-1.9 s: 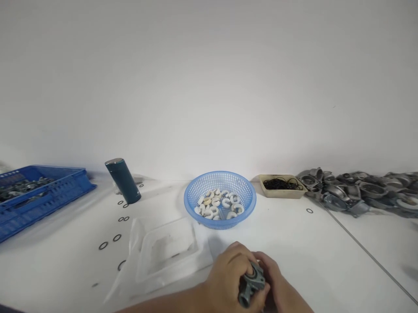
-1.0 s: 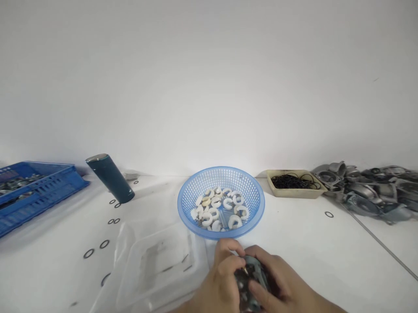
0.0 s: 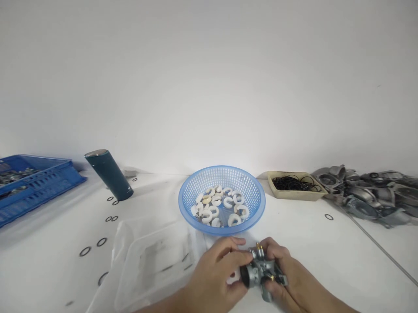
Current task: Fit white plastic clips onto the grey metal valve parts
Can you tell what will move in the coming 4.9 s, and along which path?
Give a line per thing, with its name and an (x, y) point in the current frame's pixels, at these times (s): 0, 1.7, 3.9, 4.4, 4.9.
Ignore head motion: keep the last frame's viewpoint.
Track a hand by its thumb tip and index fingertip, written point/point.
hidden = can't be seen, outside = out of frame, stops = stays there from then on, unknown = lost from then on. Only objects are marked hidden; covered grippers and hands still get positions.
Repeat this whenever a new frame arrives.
grey metal valve body: (263, 271) (260, 287) hidden hidden (263, 274)
white C-shaped plastic clip: hidden hidden (247, 206) (257, 229) (266, 251)
left hand: (245, 275)/(253, 262) outside/(248, 275) unknown
right hand: (270, 282)/(263, 268) (267, 282)/(255, 261) (242, 212)/(241, 202) unknown

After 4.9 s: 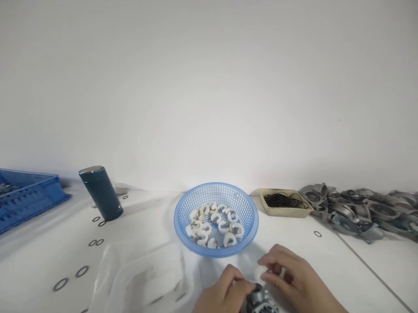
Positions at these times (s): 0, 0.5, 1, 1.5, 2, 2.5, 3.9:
grey metal valve body: (260, 302) (263, 309) outside outside outside outside (253, 312)
white C-shaped plastic clip: (262, 274) (267, 283) (267, 283) (262, 285) (264, 284) (268, 267) (268, 297)
left hand: outside/(251, 290) outside/(255, 293) outside/(253, 295) outside outside outside outside/(239, 294)
right hand: (262, 269)/(261, 270) (275, 287)/(264, 283) (279, 297)/(273, 286) (275, 305)/(262, 282) (269, 299)/(261, 281) (265, 263)/(275, 286) (260, 289)/(264, 290)

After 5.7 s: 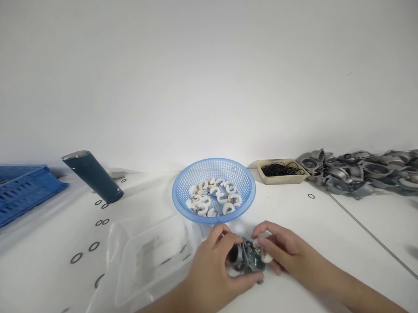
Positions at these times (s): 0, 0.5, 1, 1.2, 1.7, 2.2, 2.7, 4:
white C-shaped plastic clip: (264, 251) (261, 252) (261, 253) (261, 255) (263, 257) (266, 259) (260, 258) (258, 266)
left hand: (258, 282)/(243, 247) (257, 282)/(243, 247) (258, 284)/(244, 248) (258, 284)/(244, 249) (256, 275)/(250, 241) (254, 275)/(256, 245) (251, 263)/(255, 249) (258, 296)/(256, 257)
right hand: (257, 235)/(253, 243) (258, 243)/(251, 246) (260, 268)/(250, 248) (262, 274)/(250, 250) (261, 275)/(254, 253) (265, 276)/(259, 258) (256, 274)/(258, 261) (250, 284)/(264, 266)

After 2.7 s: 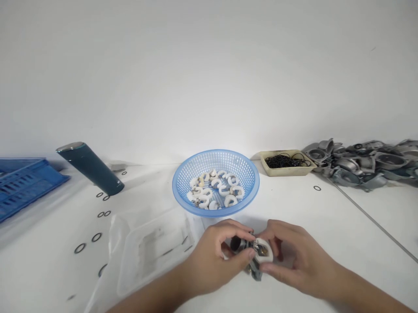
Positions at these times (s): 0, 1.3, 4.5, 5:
grey metal valve body: (246, 250) (249, 256) hidden (250, 272)
white C-shaped plastic clip: (263, 251) (260, 259) hidden (250, 275)
left hand: (254, 256)/(258, 242) (261, 289)/(259, 251) unknown
right hand: (259, 267)/(261, 254) (253, 276)/(267, 259) (226, 231)/(225, 240) (273, 265)/(288, 277)

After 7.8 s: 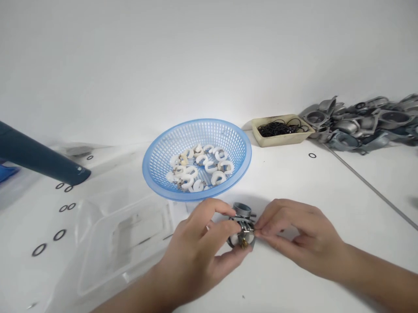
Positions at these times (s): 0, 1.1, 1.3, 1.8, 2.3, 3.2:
grey metal valve body: (242, 224) (240, 218) (241, 215) stops
white C-shaped plastic clip: (242, 239) (242, 233) (241, 228) (242, 234) (239, 238) (240, 232)
thin metal pin: (252, 230) (249, 227) (250, 223) stops
left hand: (242, 241)/(240, 234) (233, 234)/(237, 224) (232, 232)/(236, 224) (233, 235)/(239, 223) (238, 244)/(237, 218) (243, 237)/(241, 217)
right hand: (260, 233)/(265, 240) (260, 230)/(264, 238) (260, 227)/(263, 236) (259, 226)/(264, 236) (258, 226)/(263, 234) (258, 225)/(260, 231)

